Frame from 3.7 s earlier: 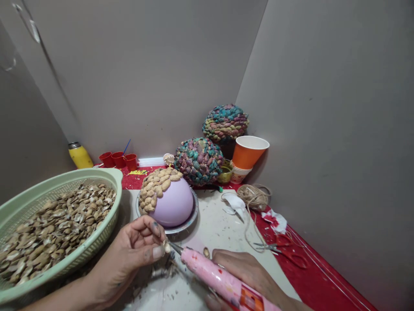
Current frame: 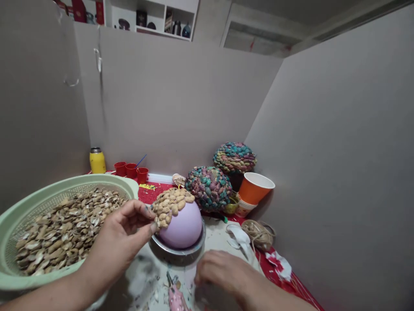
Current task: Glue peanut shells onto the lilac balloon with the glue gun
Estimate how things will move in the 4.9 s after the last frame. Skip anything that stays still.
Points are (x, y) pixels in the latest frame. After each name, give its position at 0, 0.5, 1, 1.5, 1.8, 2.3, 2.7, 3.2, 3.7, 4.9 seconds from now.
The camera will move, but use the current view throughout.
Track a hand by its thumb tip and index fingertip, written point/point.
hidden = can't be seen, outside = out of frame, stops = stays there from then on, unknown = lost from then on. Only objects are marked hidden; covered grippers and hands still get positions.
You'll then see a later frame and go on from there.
peanut shell: (156, 225) (159, 222) (172, 222) (173, 221) (173, 219) (174, 219) (173, 223) stops
left hand: (159, 222)/(152, 220) (158, 222)/(159, 218) (166, 219)/(171, 222) (170, 218)/(175, 222) (169, 218)/(174, 217) (170, 219)/(172, 222) (169, 220)/(174, 220) (163, 213)/(161, 196) (166, 212)/(161, 195) (167, 213)/(162, 196)
right hand: (202, 301)/(194, 276) (181, 217)/(177, 194) (188, 221)/(182, 200) stops

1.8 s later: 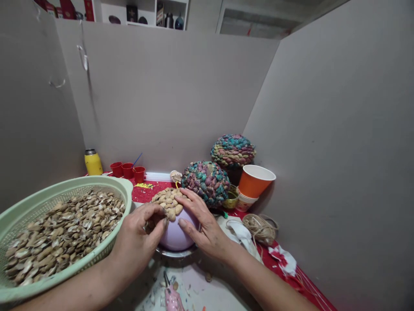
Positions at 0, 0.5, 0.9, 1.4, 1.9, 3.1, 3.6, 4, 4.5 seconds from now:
peanut shell: (166, 219) (167, 220) (166, 223) (162, 227) (165, 226) (166, 226) (165, 225) (161, 218) (161, 218)
left hand: (162, 218)/(166, 217) (162, 219)/(165, 222) (162, 220)/(166, 220) (155, 214)/(154, 196) (159, 212)/(155, 195) (160, 213)/(156, 196) (159, 210)/(155, 195) (159, 214)/(148, 196) (157, 216)/(145, 195)
right hand: (182, 221)/(176, 198) (182, 222)/(176, 199) (183, 222)/(176, 199) (184, 221)/(178, 199) (183, 222)/(177, 200) (182, 222)/(176, 201) (183, 223)/(177, 199) (204, 203)/(201, 183) (218, 181)/(237, 165)

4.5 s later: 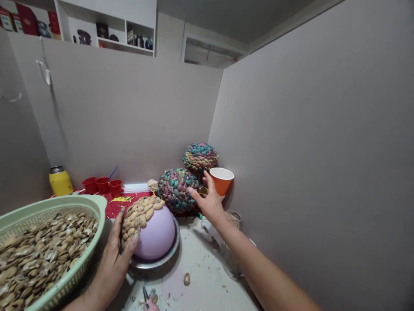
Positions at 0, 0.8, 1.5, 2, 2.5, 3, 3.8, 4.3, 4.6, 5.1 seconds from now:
multicolored shell topiary in a paper cup: (177, 189) (171, 189) (170, 174) (174, 159) (187, 150) (194, 139) hidden (170, 150) (144, 125) (161, 88)
left hand: (133, 231)/(121, 211) (133, 234)/(123, 215) (133, 236)/(123, 215) (133, 235)/(123, 216) (132, 233)/(124, 214) (125, 231)/(114, 209) outside/(181, 238) (173, 262)/(168, 227) (160, 215)/(160, 204) (176, 187)/(171, 182)
right hand: (188, 188)/(203, 171) (171, 195)/(188, 173) (176, 177)/(187, 158) (174, 157)/(177, 139) (184, 146)/(183, 129) (192, 131)/(190, 116) unknown

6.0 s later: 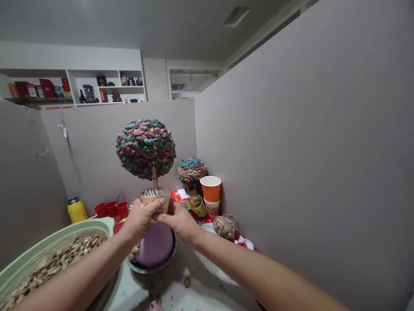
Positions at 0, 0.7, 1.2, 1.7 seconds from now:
multicolored shell topiary in a paper cup: (146, 149) (149, 158) (158, 158) (160, 158)
left hand: (167, 200)/(168, 198) (171, 200)/(170, 194) (175, 197)/(173, 194) (172, 186)/(174, 187)
right hand: (151, 217)/(149, 204) (160, 217)/(158, 206) (163, 215)/(161, 206) (171, 208)/(167, 200)

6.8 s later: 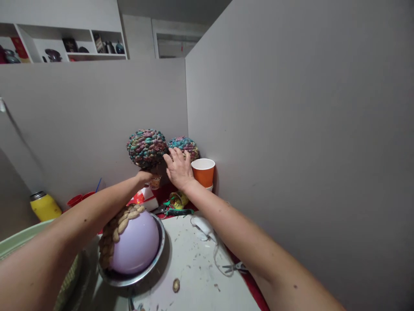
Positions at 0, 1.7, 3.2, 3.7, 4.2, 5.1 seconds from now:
right hand: (169, 165)/(165, 156) (176, 164)/(170, 155) (140, 208)/(136, 202) (139, 212)/(134, 206) (144, 205)/(143, 199) (162, 190)/(163, 186)

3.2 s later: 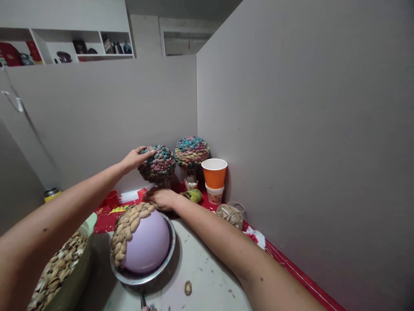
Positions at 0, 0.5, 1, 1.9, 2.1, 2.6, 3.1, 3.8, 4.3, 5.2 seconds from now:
pink hot glue gun: (146, 308) (146, 308) (146, 308) (146, 308) (146, 308) (146, 308) (146, 308) (146, 308) outside (211, 233)
multicolored shell topiary in a paper cup: (157, 164) (157, 164) (158, 166) (151, 169) (154, 169) (155, 170) (150, 176) stops
left hand: (151, 153)/(150, 150) (151, 153)/(150, 149) (149, 157)/(148, 154) (146, 161)/(143, 153) (148, 160)/(143, 152) (147, 163)/(146, 160) (144, 169)/(142, 167) (132, 154)/(130, 150) (83, 275)/(113, 209) outside
right hand: (149, 207)/(145, 202) (148, 212)/(143, 205) (153, 205)/(152, 198) (172, 190)/(173, 186) (175, 187)/(176, 184) (178, 186)/(180, 184) (179, 187)/(182, 186) (181, 201)/(189, 211) outside (185, 252)/(191, 264)

